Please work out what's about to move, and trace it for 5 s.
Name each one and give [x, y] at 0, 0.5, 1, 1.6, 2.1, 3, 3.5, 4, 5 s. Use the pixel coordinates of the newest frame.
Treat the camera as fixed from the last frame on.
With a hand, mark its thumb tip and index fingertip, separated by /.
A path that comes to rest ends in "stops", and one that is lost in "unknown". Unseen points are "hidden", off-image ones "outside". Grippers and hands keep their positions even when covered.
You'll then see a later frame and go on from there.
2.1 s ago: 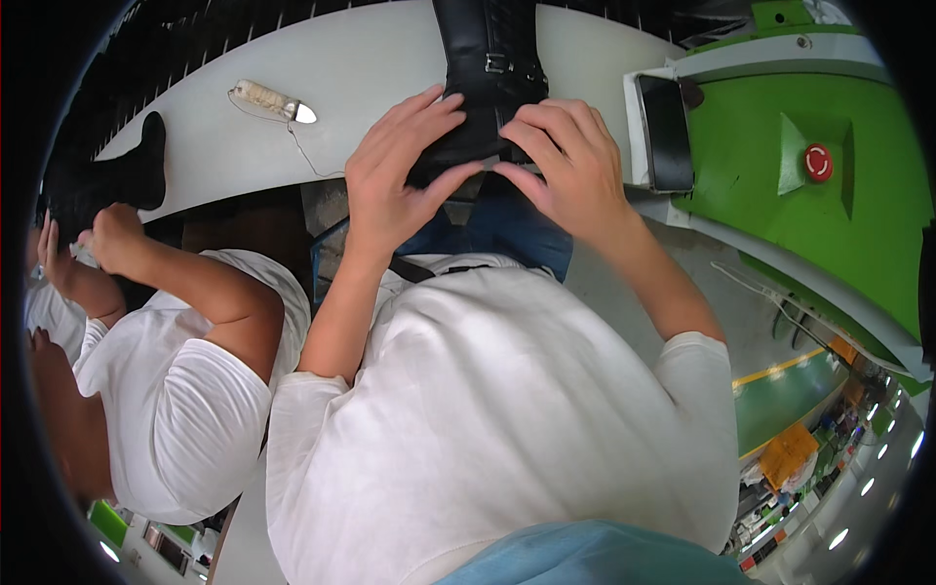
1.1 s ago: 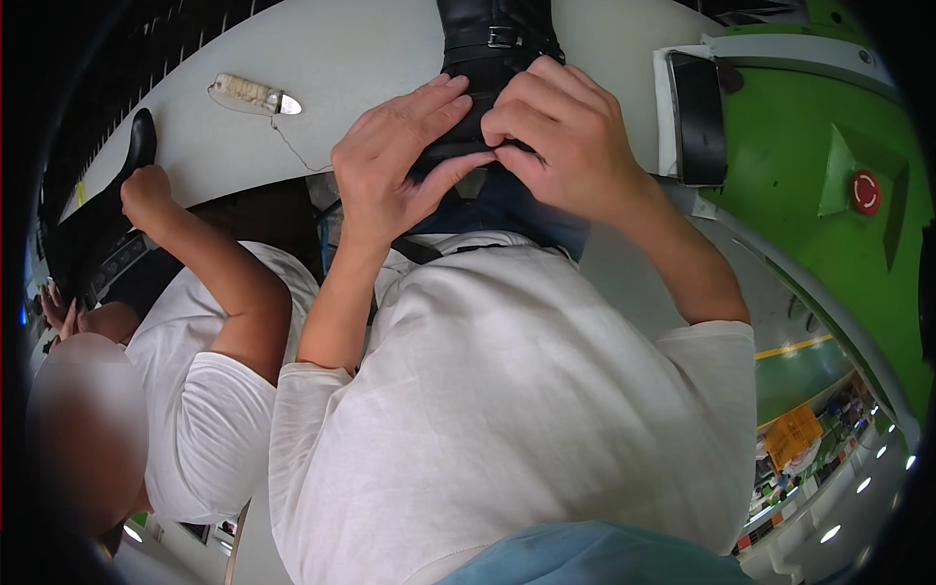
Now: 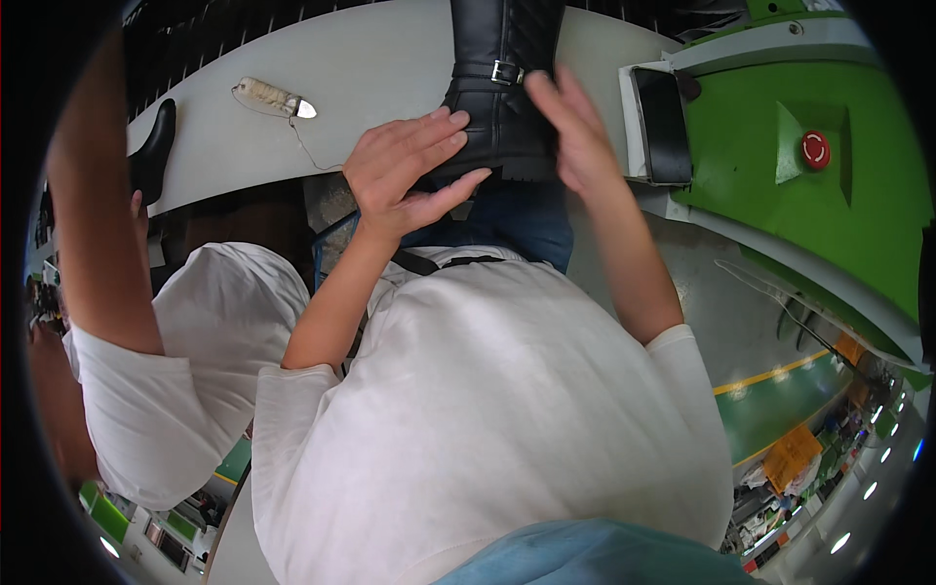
tall black buckled boot: [500, 66] [498, 68] [587, 28] [306, 90] hidden hidden hidden hidden hidden
left hand: [475, 164]/[457, 137] [470, 191]/[427, 127] [415, 168]/[375, 84] [379, 108]/[353, 97] unknown
right hand: [524, 83]/[531, 54] [496, 103]/[513, 63] [579, 100]/[602, 49] [491, 129]/[518, 74] [501, 120]/[503, 102] outside outside outside [597, 62]/[544, 50]

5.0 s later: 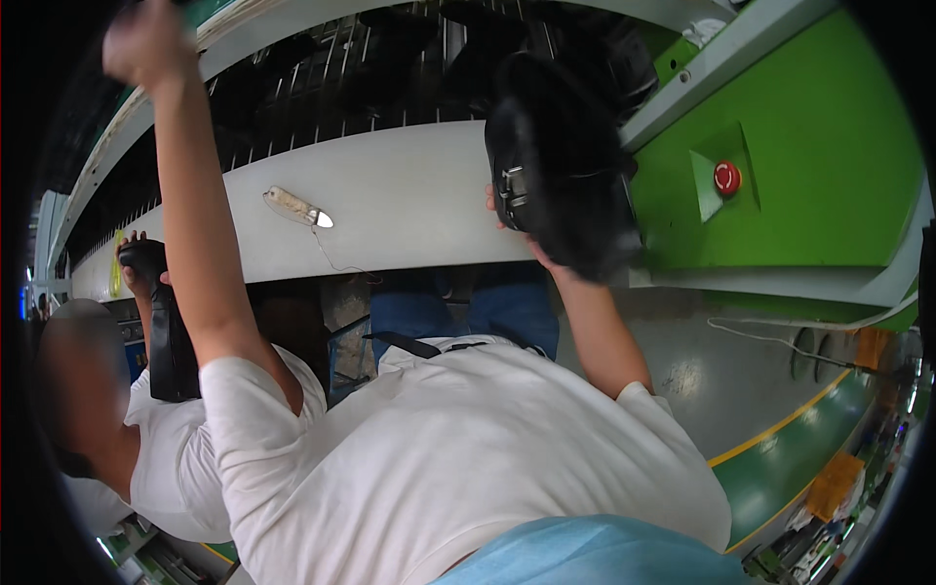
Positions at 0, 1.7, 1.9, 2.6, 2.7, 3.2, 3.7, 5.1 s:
tall black buckled boot: [559, 168] [474, 308] [472, 309] [473, 305] [473, 305] [480, 309] stops
right hand: [543, 166]/[504, 162] [494, 237]/[461, 218] [492, 238]/[463, 217] [488, 235]/[458, 216] [489, 235]/[457, 216] [494, 239]/[460, 219] [487, 240]/[454, 220] [494, 230]/[457, 223]

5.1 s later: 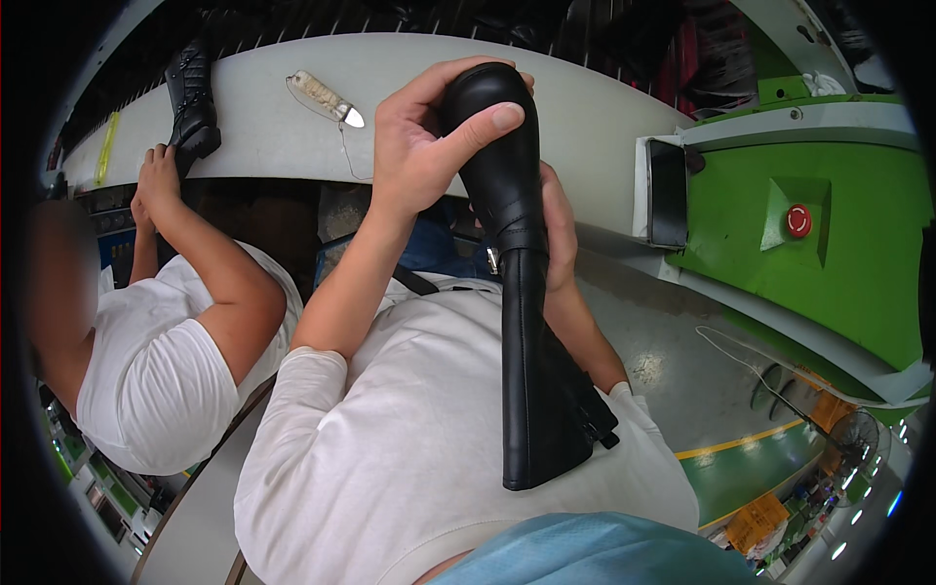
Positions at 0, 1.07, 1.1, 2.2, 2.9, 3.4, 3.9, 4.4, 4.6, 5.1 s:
tall black buckled boot: [524, 263] [519, 264] [519, 264] [529, 268] [518, 285] [530, 273] [620, 249] [633, 219] [632, 211] [618, 216]
left hand: [512, 114]/[508, 67] [505, 115]/[504, 67] [506, 115]/[504, 65] [513, 132]/[511, 79] [504, 140]/[516, 80] [488, 122]/[484, 63] [490, 126]/[488, 75] [465, 141]/[463, 116] [468, 138]/[470, 118] [457, 131]/[468, 112]
right hand: [556, 181]/[508, 160] [556, 179]/[507, 159] [556, 179]/[507, 159] [568, 194]/[515, 164] [562, 204]/[515, 166] [530, 224]/[532, 174] [536, 249]/[531, 198] [572, 218]/[550, 179] [556, 222]/[537, 182] [537, 216]/[544, 179]

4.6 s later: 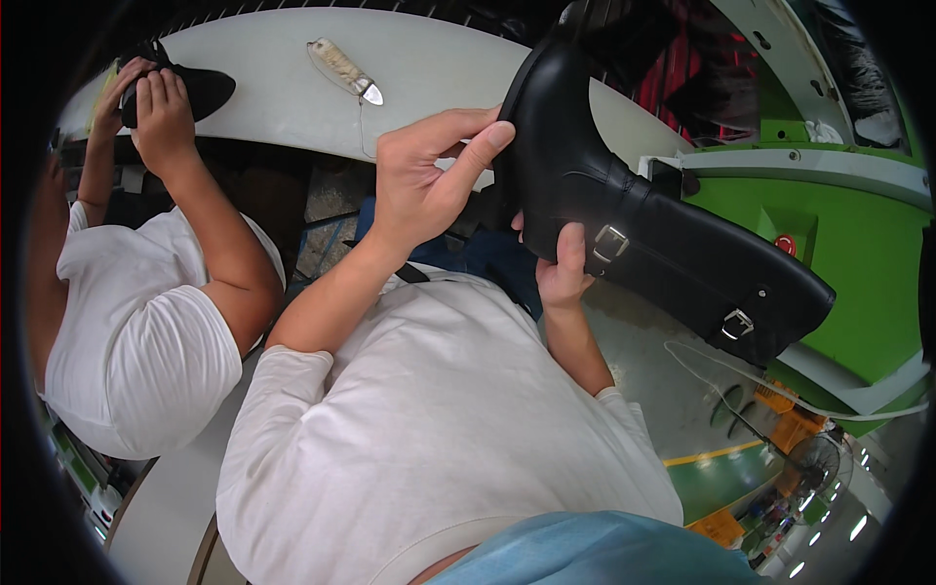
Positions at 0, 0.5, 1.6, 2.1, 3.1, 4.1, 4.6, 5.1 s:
tall black buckled boot: [643, 224] [630, 226] [651, 219] [639, 235] [537, 113] [533, 115] [532, 116] [524, 119]
left hand: [504, 133]/[507, 114] [496, 124]/[505, 107] [515, 129]/[525, 101] [503, 144]/[517, 105] [515, 205]/[528, 184] [525, 199]/[522, 178] [510, 190]/[510, 169] [500, 184]/[502, 171]
right hand: [569, 225]/[553, 185] [550, 217]/[558, 183] [577, 212]/[568, 178] [554, 236]/[578, 180] [590, 210]/[599, 188] [559, 218]/[589, 199] [539, 208]/[569, 193] [519, 203]/[568, 194]

